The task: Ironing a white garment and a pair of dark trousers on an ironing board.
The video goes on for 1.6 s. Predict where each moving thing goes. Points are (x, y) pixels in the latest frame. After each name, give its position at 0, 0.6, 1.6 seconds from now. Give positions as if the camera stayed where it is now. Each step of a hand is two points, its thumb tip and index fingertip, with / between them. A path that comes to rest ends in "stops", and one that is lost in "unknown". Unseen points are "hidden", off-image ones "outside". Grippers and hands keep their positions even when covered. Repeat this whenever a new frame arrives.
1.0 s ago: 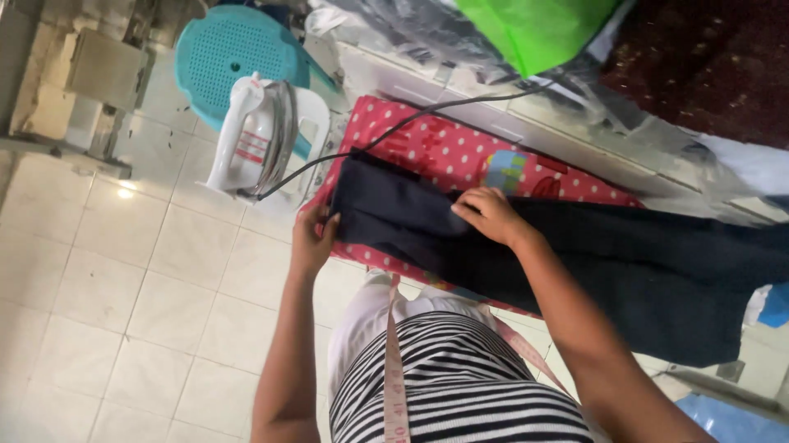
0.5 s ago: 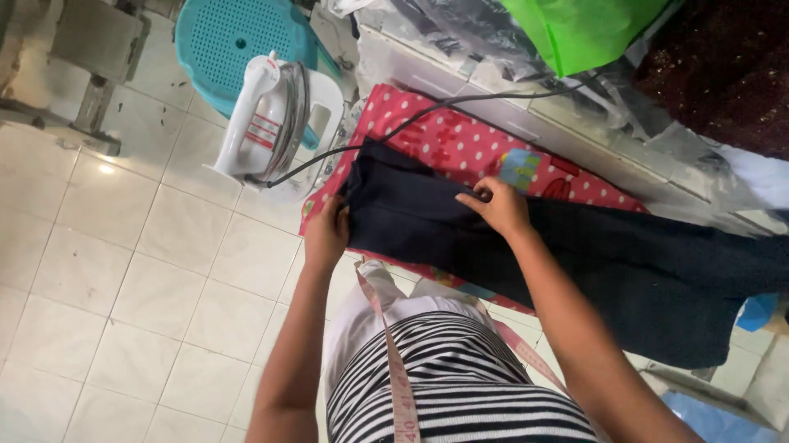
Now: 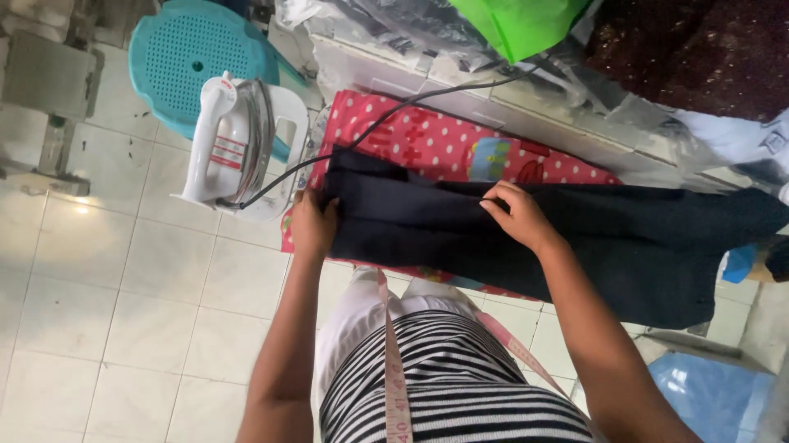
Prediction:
dark trousers: (555, 240) (553, 238) (525, 245)
left hand: (336, 200)/(319, 200) (346, 182)/(328, 166) (338, 167)/(322, 158)
right hand: (482, 203)/(483, 202) (438, 239)/(448, 211) (531, 192)/(536, 176)

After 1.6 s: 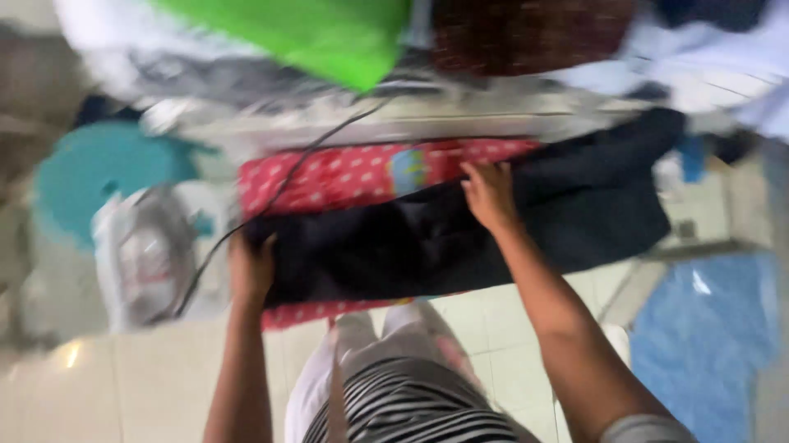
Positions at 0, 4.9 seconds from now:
dark trousers: (475, 234) (453, 221)
left hand: (272, 232)/(254, 230) (251, 238)/(252, 227)
right hand: (462, 182)/(460, 166) (664, 213)/(656, 231)

